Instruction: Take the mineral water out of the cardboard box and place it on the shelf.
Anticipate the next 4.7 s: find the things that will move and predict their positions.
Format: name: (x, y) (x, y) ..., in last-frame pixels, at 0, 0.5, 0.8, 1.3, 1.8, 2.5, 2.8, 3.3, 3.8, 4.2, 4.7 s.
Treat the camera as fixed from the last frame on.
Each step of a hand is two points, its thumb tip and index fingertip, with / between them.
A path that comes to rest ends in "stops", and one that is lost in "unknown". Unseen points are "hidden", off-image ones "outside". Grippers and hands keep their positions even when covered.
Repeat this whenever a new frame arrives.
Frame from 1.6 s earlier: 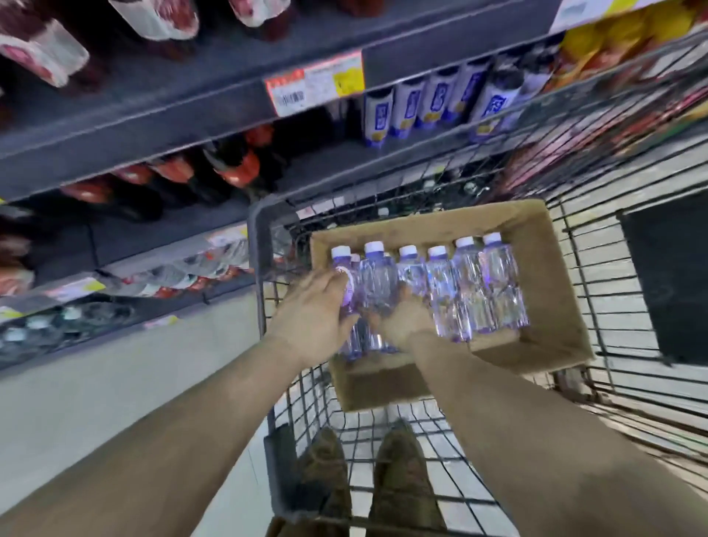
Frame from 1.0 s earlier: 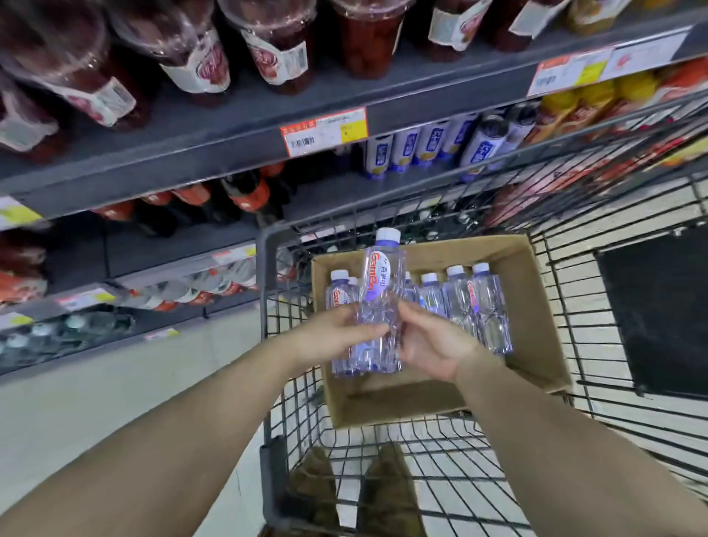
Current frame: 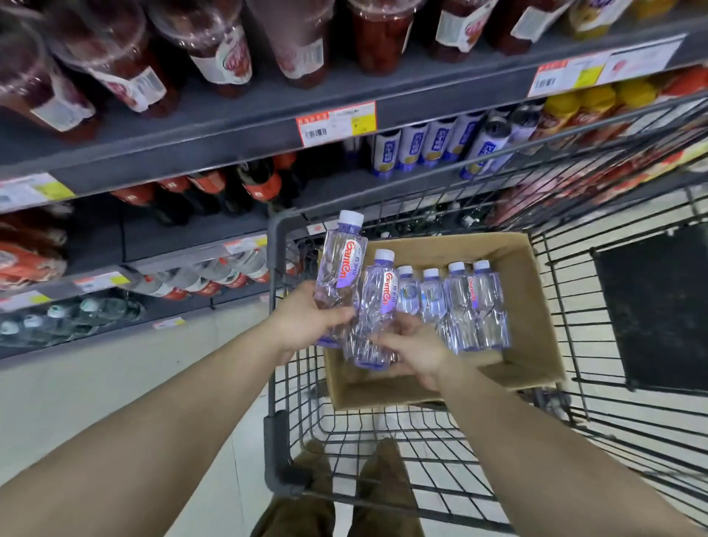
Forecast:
small Ganten water bottle: (340, 277) outside hidden hidden hidden hidden hidden hidden hidden hidden hidden
small Ganten water bottle: (377, 310) (108, 215) hidden hidden hidden hidden hidden hidden hidden hidden hidden
left hand: (360, 308)/(339, 290) (97, 275)/(101, 227) unknown
right hand: (366, 338)/(386, 314) (147, 334)/(171, 226) unknown

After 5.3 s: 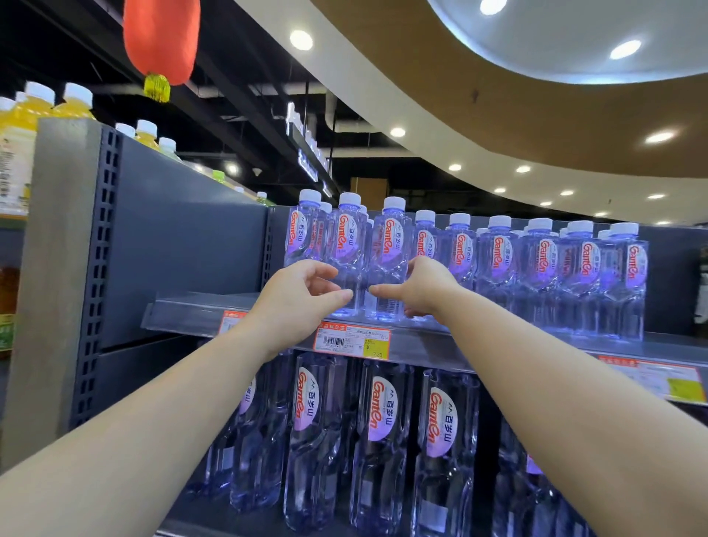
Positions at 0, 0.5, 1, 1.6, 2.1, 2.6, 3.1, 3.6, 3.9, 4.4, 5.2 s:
left hand: (349, 291)/(339, 273) (339, 297)/(326, 279) (428, 325)/(409, 300) unknown
right hand: (374, 287)/(395, 286) (364, 287)/(402, 280) (472, 311)/(486, 288) unknown

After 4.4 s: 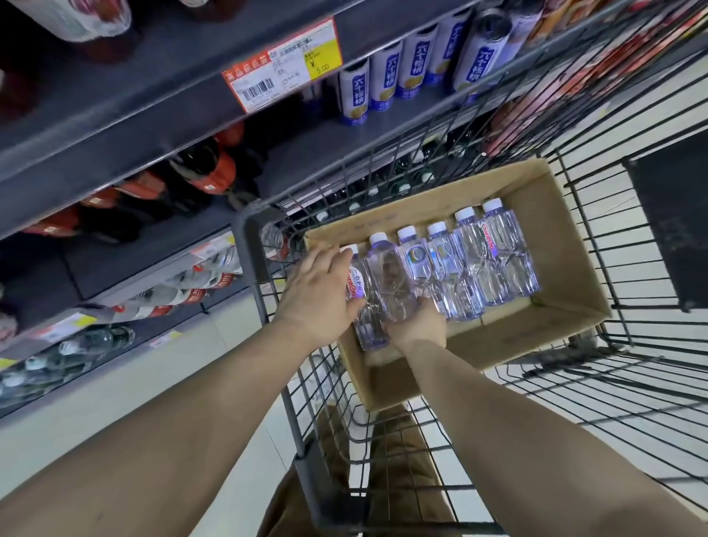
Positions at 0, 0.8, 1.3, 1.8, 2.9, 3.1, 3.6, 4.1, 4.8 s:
small Ganten water bottle: (392, 285) (362, 282) (361, 279) (382, 297) hidden hidden hidden hidden hidden
small Ganten water bottle: (364, 301) (364, 301) (391, 288) (449, 307) hidden hidden hidden hidden hidden
left hand: (366, 291)/(347, 238) (398, 289)/(360, 275) (387, 289)/(362, 274) (433, 311)/(383, 280) unknown
right hand: (383, 322)/(413, 302) (415, 317)/(435, 291) (385, 323)/(408, 308) (425, 373)/(430, 326) unknown

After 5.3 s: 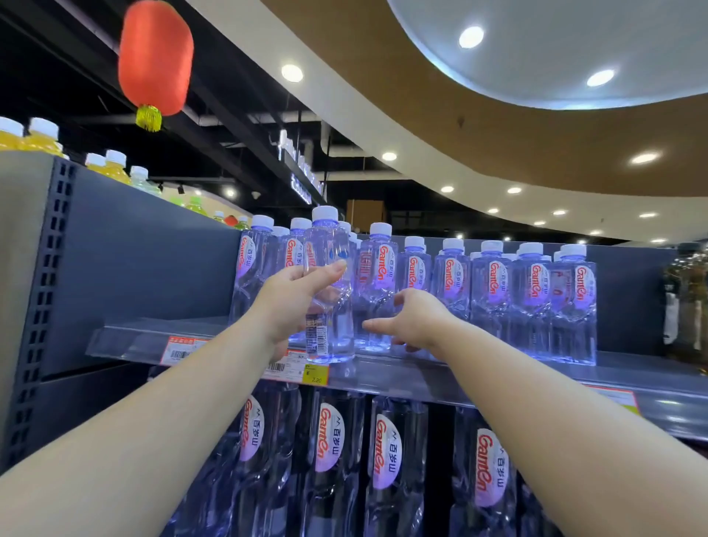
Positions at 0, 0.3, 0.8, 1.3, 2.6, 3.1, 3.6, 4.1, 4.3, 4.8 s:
small Ganten water bottle: (327, 286) (354, 277) (440, 274) (436, 291) (423, 290) (421, 290) (422, 288) (422, 288) (422, 288) hidden
left hand: (340, 260)/(334, 273) (371, 252)/(365, 267) (392, 281)/(371, 270) (382, 302)/(368, 292) (371, 302)/(359, 290) (371, 307)/(360, 295) (386, 319)/(371, 302) (680, 481)/(611, 421) outside unknown
right hand: (361, 323)/(392, 309) (375, 287)/(386, 278) (424, 313)/(443, 281) (399, 320)/(452, 305) (401, 318)/(434, 313) (406, 322)/(436, 314) (417, 317)/(447, 313) outside unknown

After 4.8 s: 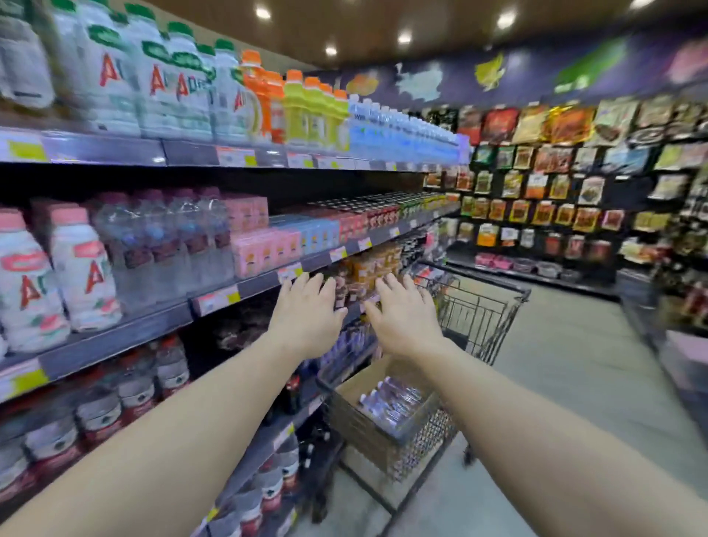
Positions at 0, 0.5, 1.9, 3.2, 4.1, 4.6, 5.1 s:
small Ganten water bottle: (378, 412) (378, 412) (379, 393) (375, 360) (320, 289) hidden hidden
small Ganten water bottle: (387, 404) (387, 404) (387, 404) (388, 369) (330, 285) outside hidden
left hand: (345, 305)/(330, 275) (388, 276)/(378, 260) (374, 388)/(360, 386) (384, 351)/(376, 365) (348, 299)/(336, 293) outside unknown
right hand: (365, 298)/(377, 277) (401, 282)/(407, 270) (383, 399)/(379, 396) (397, 364)/(385, 371) (351, 298)/(329, 295) outside unknown

